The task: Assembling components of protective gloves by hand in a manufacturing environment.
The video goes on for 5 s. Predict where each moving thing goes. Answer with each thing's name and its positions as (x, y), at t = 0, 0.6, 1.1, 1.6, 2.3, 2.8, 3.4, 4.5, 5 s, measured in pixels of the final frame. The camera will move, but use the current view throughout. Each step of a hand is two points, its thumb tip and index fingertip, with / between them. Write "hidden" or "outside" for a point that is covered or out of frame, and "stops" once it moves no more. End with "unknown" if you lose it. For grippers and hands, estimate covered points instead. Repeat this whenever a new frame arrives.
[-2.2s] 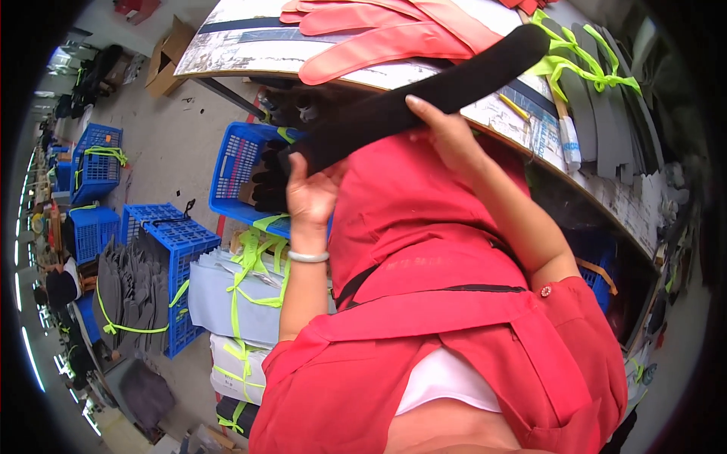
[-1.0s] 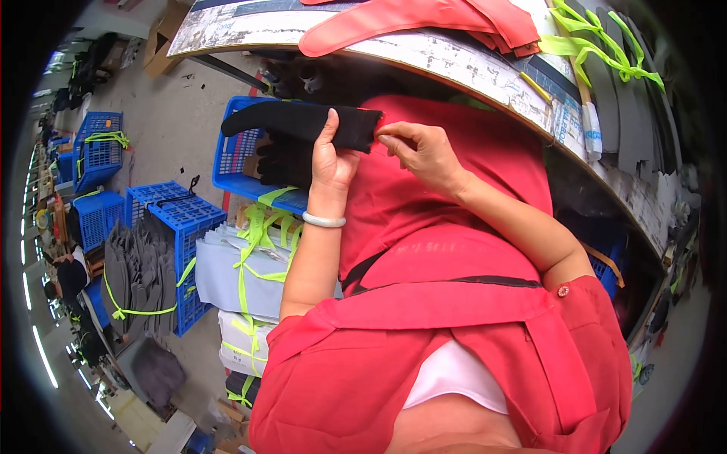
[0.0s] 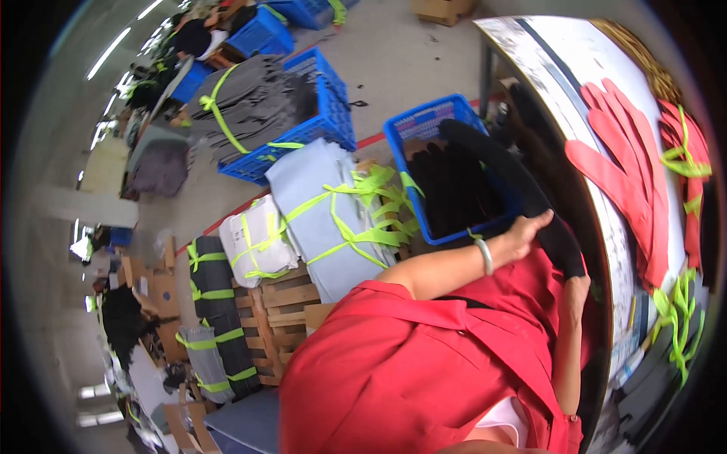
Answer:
black padded strap with red backing: (520, 182) (472, 205) (485, 201) (490, 194) (515, 167) (461, 181) (461, 181) hidden hidden
red and black fabric sleeve: (647, 161) (647, 161) (647, 161) (647, 161) (647, 161) (647, 161) (647, 161) (592, 284) (602, 279)
left hand: (550, 211)/(554, 216) (444, 125)/(450, 132) (473, 143)/(484, 151) (528, 208)/(532, 214) (543, 259)/(546, 254) (468, 232)/(464, 227) (478, 221)/(479, 221) (586, 184)/(589, 191) (586, 173)/(590, 169)
right hand: (573, 256)/(569, 248) (558, 279)/(559, 266) (558, 276)/(553, 269) (541, 283)/(535, 280) (549, 254)/(545, 248) (535, 257)/(528, 253) (626, 259)/(636, 248) (609, 409)/(630, 390) unknown

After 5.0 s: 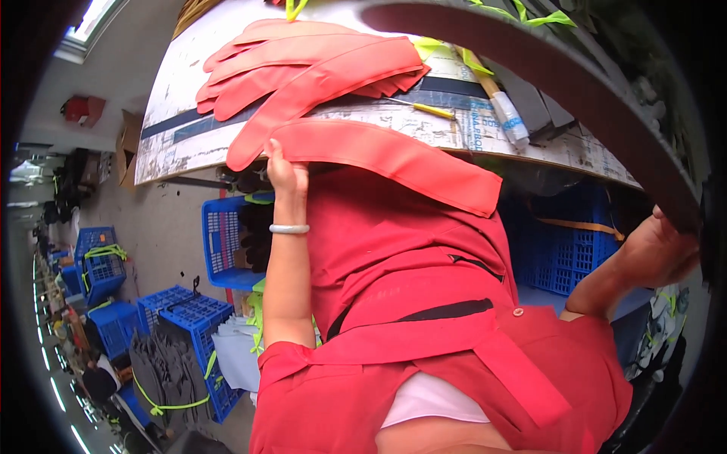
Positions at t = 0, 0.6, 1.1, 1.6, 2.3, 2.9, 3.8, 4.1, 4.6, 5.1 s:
red and black fabric sleeve: (384, 150) (359, 138) (270, 170) (282, 174) (368, 196) (368, 198) (315, 189) (218, 198) (282, 208) (281, 201)
gray foam strip: (574, 79) (378, 165) (383, 219) (384, 223) (383, 241) (374, 238) (399, 220) (349, 256) (382, 231) (355, 214)
left hand: (270, 139)/(272, 127) (268, 146)/(273, 136) (246, 189)/(269, 163) (261, 198)/(285, 168) (311, 222)/(322, 213) (308, 224)/(322, 212) (328, 206)/(335, 211) (211, 222)/(232, 164) (296, 180)/(313, 168) (304, 170)/(319, 167)
right hand: (680, 220)/(678, 204) (438, 159)/(442, 128) (299, 181)/(311, 168) (305, 194)/(322, 173) (309, 236)/(315, 223) (310, 235)/(316, 227) (332, 193)/(331, 179) (248, 194)/(234, 181) (318, 185)/(296, 158) (357, 216)/(325, 196)

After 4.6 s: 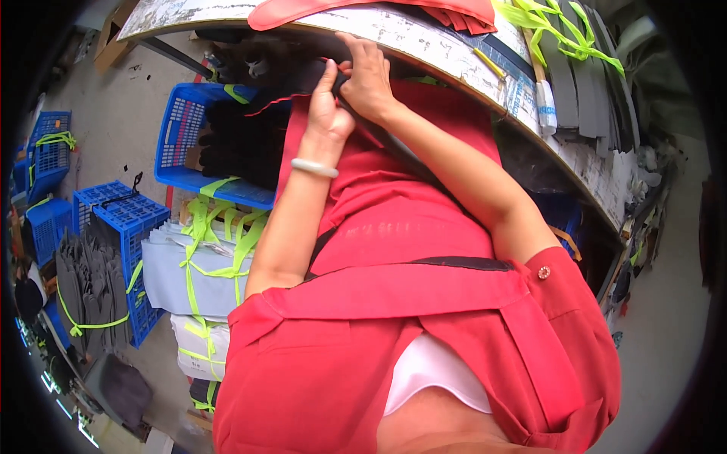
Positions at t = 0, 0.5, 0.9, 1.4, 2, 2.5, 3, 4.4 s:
red and black fabric sleeve: (298, 84) (300, 79) (305, 71) (300, 84) (297, 92) (280, 104) (280, 113) (285, 82)
gray foam strip: (398, 150) (373, 122) (359, 114) hidden hidden hidden hidden (406, 164)
left hand: (326, 62)/(349, 59) (337, 59)/(353, 63) (341, 66)/(352, 70) (290, 191)/(290, 177) (298, 245)/(299, 239) (288, 249)/(286, 244) (287, 239)/(285, 234) (324, 69)/(332, 70)
right hand: (349, 77)/(342, 39) (375, 125)/(350, 91) (361, 121)/(352, 106) (373, 127)/(361, 107) (371, 127)/(360, 111) (362, 142)/(351, 128) (359, 148)/(347, 133) (345, 120)/(338, 110)

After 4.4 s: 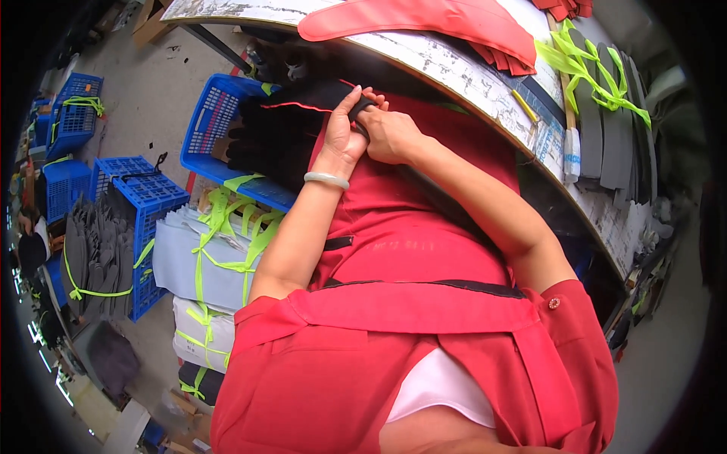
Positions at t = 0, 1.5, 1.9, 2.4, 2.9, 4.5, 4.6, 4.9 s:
red and black fabric sleeve: (318, 95) (331, 86) (327, 87) (327, 88) (330, 88) (341, 90) (341, 86) (338, 84)
gray foam strip: (429, 193) (436, 195) (375, 140) (386, 153) (375, 140) (377, 137) (379, 138) (370, 135)
left hand: (359, 87)/(367, 89) (370, 90)/(379, 88) (370, 93)/(381, 88) (370, 96)/(376, 89) (369, 91)/(372, 88) (370, 92)/(382, 90) (372, 92)/(386, 91) (365, 89)/(370, 89)
right hand: (374, 142)/(369, 130) (390, 152)/(381, 136) (386, 151)/(372, 125) (388, 161)/(375, 131) (383, 151)/(374, 131) (389, 153)/(368, 117) (389, 153)/(369, 118) (382, 143)/(371, 126)

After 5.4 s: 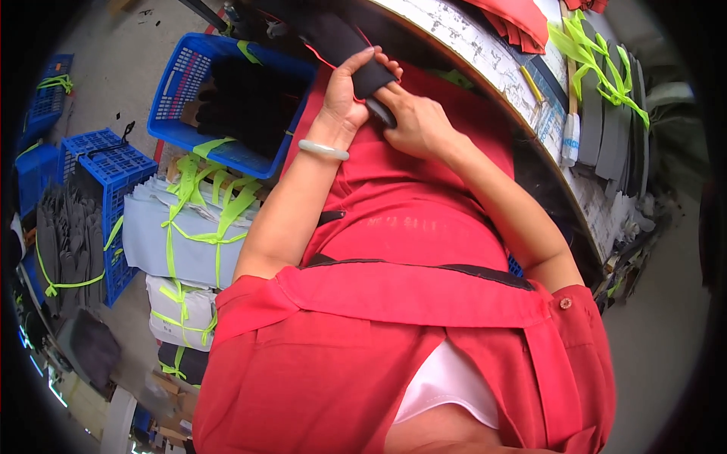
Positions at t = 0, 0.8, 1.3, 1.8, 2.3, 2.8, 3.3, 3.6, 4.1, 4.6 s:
red and black fabric sleeve: (341, 48) (341, 50) (347, 47) (348, 46) (326, 44) (377, 28) (468, 26) (429, 30) (376, 27) (292, 53)
gray foam strip: (382, 112) (368, 102) (385, 109) (371, 99) hidden hidden hidden hidden hidden hidden
left hand: (368, 49)/(377, 52) (364, 50)/(369, 51) (371, 49)/(381, 52) (372, 52)/(379, 51) (353, 53)/(365, 50) (387, 129)/(406, 121) (394, 126)/(400, 151) (413, 126)/(402, 154) (382, 104)/(402, 90) (350, 79)/(361, 76)
right hand: (390, 127)/(377, 99) (381, 112)/(374, 98) (395, 105)/(377, 90) (392, 107)/(379, 92) (367, 89)/(355, 84) (375, 48)/(355, 35) outside outside (358, 11)/(347, 17) (379, 93)/(377, 76)

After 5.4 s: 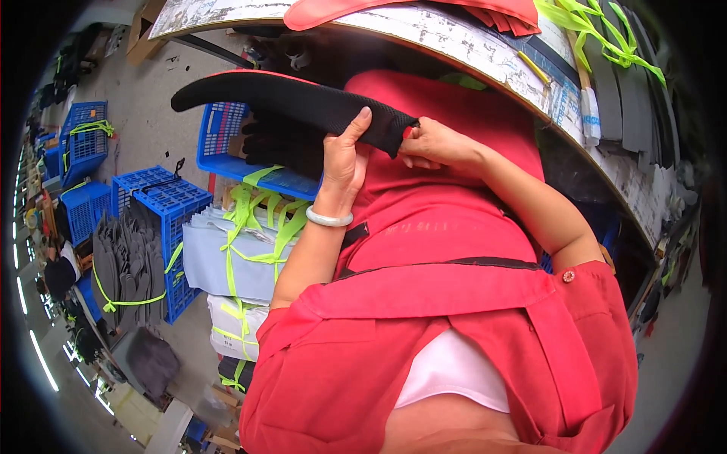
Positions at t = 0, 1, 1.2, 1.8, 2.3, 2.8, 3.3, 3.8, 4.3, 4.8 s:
red and black fabric sleeve: (295, 99) (303, 133) (294, 127) (352, 165) (359, 199) (354, 210) (357, 211) (307, 185) (335, 142) (340, 157)
yellow-handled awl: (533, 67) (533, 67) (533, 67) (533, 67) (533, 67) (533, 67) (533, 67) (514, 51) (414, 106) (399, 126)
left hand: (365, 111)/(362, 106) (270, 100)/(271, 99) (271, 95)/(268, 94) (369, 180)/(371, 161) (396, 148)/(393, 153) (392, 150)/(391, 158) (410, 148)/(406, 151) (334, 110)/(336, 105) (360, 107)/(367, 93) (372, 130)/(378, 116)
right hand: (394, 152)/(404, 160) (391, 158)/(409, 155) (386, 163)/(403, 156) (357, 57)/(356, 43) (363, 92)/(388, 110) (375, 109)/(381, 120) (380, 103)/(388, 120) (514, 51)/(521, 47) (420, 111)/(406, 104) (401, 135)/(389, 125)

